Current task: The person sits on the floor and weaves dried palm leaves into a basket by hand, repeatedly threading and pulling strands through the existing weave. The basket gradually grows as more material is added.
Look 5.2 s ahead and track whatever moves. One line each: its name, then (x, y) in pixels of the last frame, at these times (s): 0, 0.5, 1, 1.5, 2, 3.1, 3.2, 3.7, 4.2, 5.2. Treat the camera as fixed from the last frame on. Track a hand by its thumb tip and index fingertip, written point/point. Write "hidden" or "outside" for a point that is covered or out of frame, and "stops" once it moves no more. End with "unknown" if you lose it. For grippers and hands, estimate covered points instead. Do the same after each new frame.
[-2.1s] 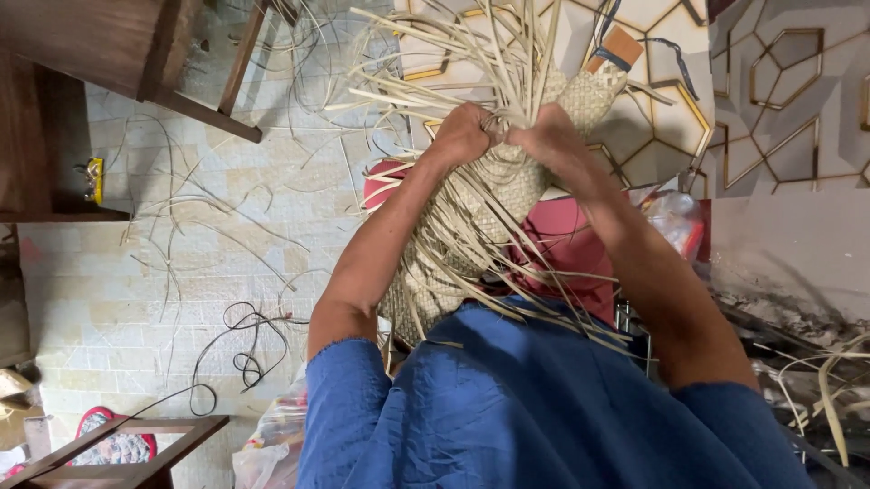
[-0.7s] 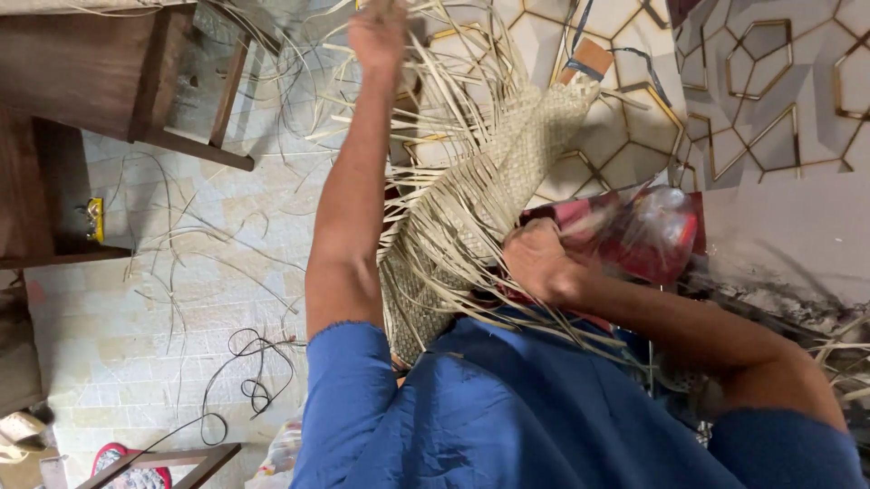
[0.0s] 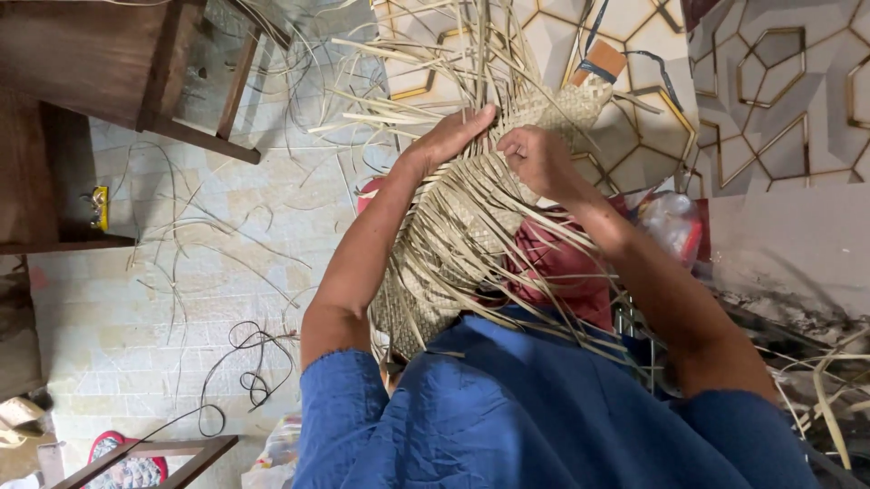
left hand: (493, 103)/(488, 124) (453, 92)/(454, 115) (501, 153)/(499, 145) (504, 158)/(504, 147) (431, 161)/(432, 137) (463, 156)/(450, 158) (457, 158)/(449, 157) (454, 162)/(456, 161) (452, 156)/(460, 159) (457, 164)/(448, 162)
right hand: (506, 157)/(498, 148) (497, 150)/(486, 145) (506, 149)/(508, 138) (505, 157)/(504, 146) (499, 164)/(497, 153) (524, 138)/(516, 122) (523, 138)/(516, 122) (470, 144)/(465, 144) (466, 193)/(475, 195) (465, 128)/(457, 127)

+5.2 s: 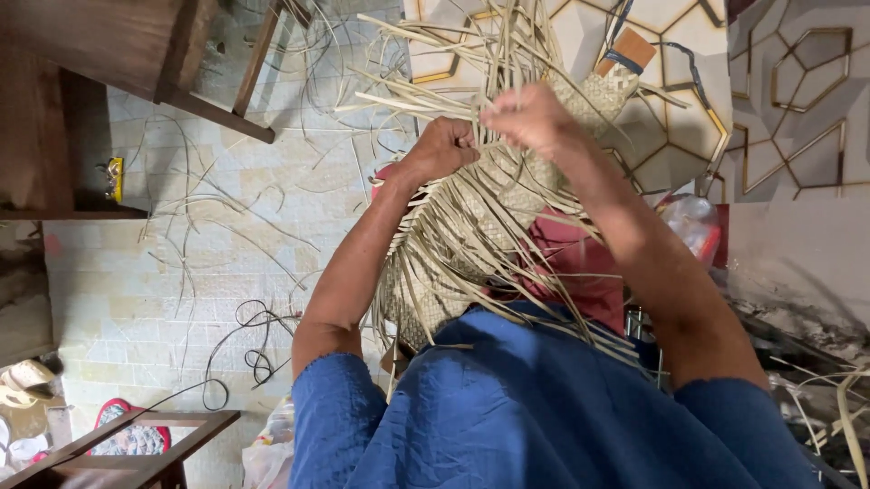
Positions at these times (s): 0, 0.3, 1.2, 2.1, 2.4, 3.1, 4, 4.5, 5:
left hand: (475, 156)/(466, 153) (474, 150)/(472, 154) (482, 147)/(469, 154) (488, 145)/(470, 153) (487, 149)/(468, 153) (490, 150)/(472, 151) (490, 143)/(476, 150) (492, 147)/(485, 144) (491, 136)/(486, 143)
right hand: (487, 120)/(479, 118) (482, 121)/(487, 115) (495, 143)/(493, 144) (493, 144)/(510, 147) (493, 159)/(519, 170) (501, 146)/(501, 153) (494, 161)/(516, 162) (509, 111)/(510, 113) (495, 115)/(519, 118)

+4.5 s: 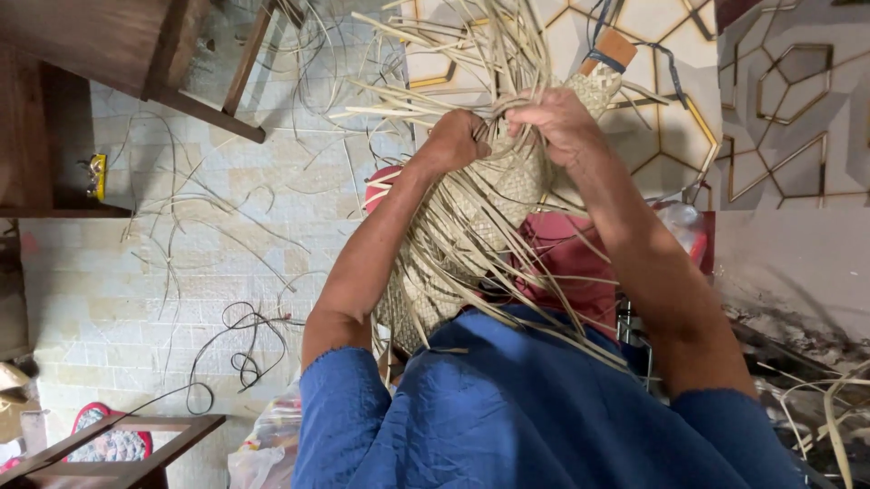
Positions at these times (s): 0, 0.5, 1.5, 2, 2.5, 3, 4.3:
left hand: (489, 155)/(481, 152) (488, 144)/(483, 151) (498, 153)/(491, 147) (499, 147)/(495, 147) (506, 155)/(498, 153) (508, 147)/(505, 143) (485, 81)/(465, 93)
right hand: (507, 121)/(508, 122) (492, 123)/(516, 127) (511, 125)/(515, 121) (504, 134)/(518, 140) (568, 132)/(604, 137) (537, 211)/(534, 175) (508, 138)/(493, 137)

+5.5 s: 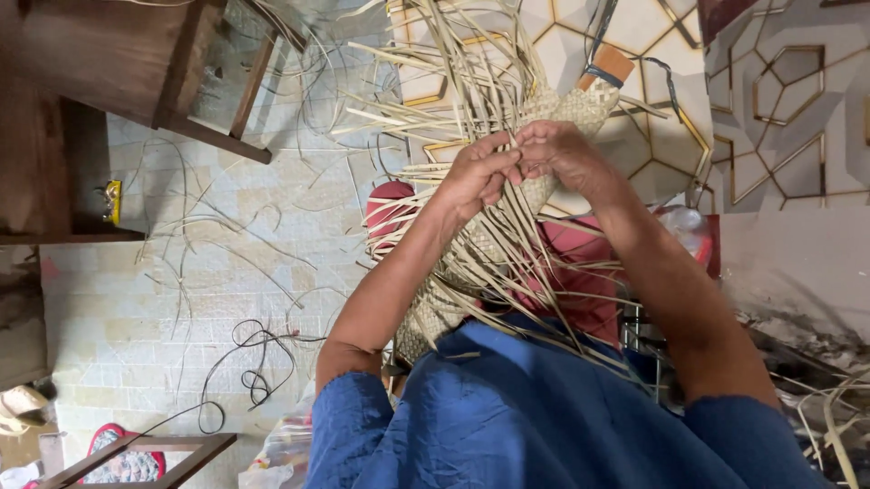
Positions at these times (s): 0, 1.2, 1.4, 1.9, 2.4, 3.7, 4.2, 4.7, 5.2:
left hand: (515, 149)/(513, 135) (487, 153)/(476, 159) (465, 158)/(458, 164) (460, 161)/(464, 164) (464, 157)/(465, 162) (471, 156)/(461, 163) (473, 161)/(461, 161) (473, 154)/(458, 165) (477, 158)/(465, 160)
right hand: (514, 152)/(514, 143) (520, 141)/(519, 134) (520, 140)/(518, 135) (469, 147)/(463, 138) (457, 187)/(467, 189) (477, 169)/(479, 172) (491, 113)/(474, 102) (480, 176)/(480, 172) (487, 162)/(486, 162)

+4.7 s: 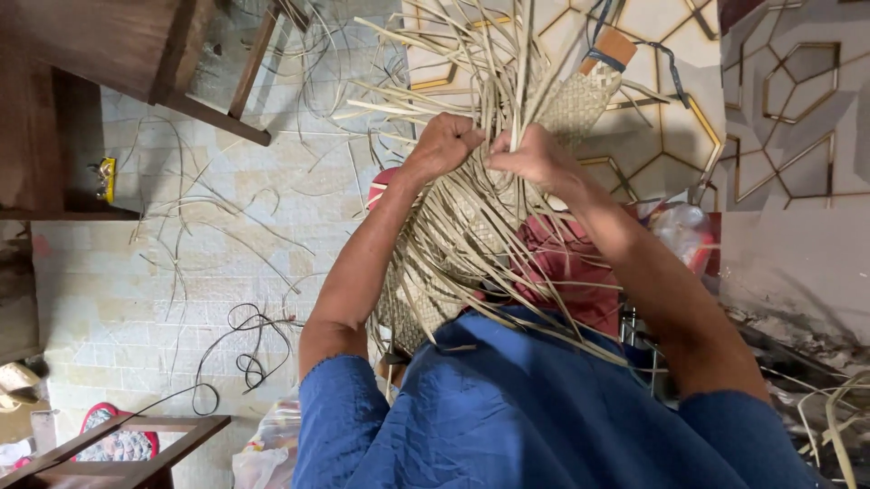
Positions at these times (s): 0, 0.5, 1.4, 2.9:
left hand: (483, 142)/(468, 153) (487, 147)/(474, 149) (488, 139)/(482, 147) (499, 141)/(493, 148)
right hand: (490, 164)/(491, 161) (498, 151)/(497, 151) (489, 135)/(504, 132) (500, 120)/(524, 119)

